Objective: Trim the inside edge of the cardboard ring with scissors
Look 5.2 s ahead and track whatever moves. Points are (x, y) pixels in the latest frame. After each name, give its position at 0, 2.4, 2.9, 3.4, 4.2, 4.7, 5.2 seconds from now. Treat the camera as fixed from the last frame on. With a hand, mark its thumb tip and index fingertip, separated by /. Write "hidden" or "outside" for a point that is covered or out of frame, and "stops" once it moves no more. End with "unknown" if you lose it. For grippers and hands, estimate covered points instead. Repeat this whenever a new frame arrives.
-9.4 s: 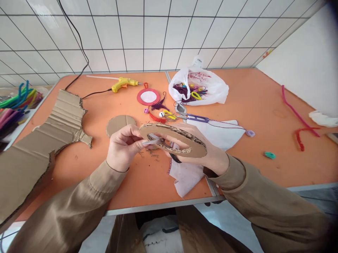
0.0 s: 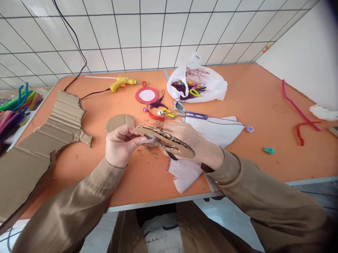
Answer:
cardboard ring: (166, 142) (177, 141) (165, 128) (163, 130) (165, 138) (163, 137) (166, 130)
black-handled scissors: (160, 144) hidden (167, 125) (159, 138) (158, 141) (158, 141) (166, 127)
left hand: (151, 138)/(141, 136) (159, 148)/(152, 144) (151, 140)/(142, 134) (147, 137)/(135, 133) (152, 139)/(138, 137) (152, 138)/(136, 136) (155, 142)/(142, 137)

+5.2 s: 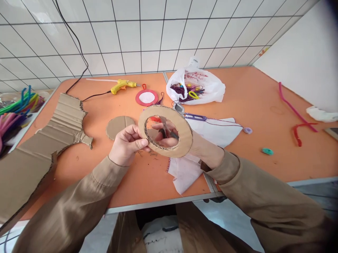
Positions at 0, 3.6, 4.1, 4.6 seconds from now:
cardboard ring: (165, 131) (158, 128) (157, 128) (153, 125)
black-handled scissors: (165, 129) hidden hidden (154, 134)
left hand: (154, 143)/(142, 138) (137, 131)/(135, 129) stops

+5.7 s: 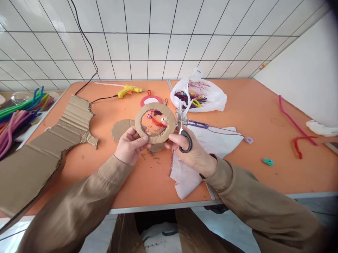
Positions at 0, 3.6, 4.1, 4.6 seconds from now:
cardboard ring: (155, 123) (166, 128) (167, 131) (164, 128)
left hand: (152, 137)/(146, 129) (149, 139)/(146, 140) stops

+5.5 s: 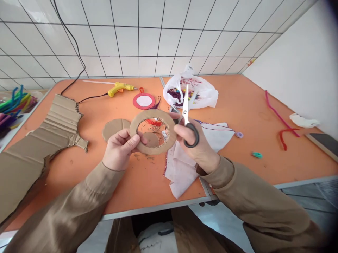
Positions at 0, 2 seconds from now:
cardboard ring: (153, 131) (150, 122)
black-handled scissors: (187, 121) (163, 136)
right hand: (172, 126)/(167, 122) (152, 151)/(154, 149)

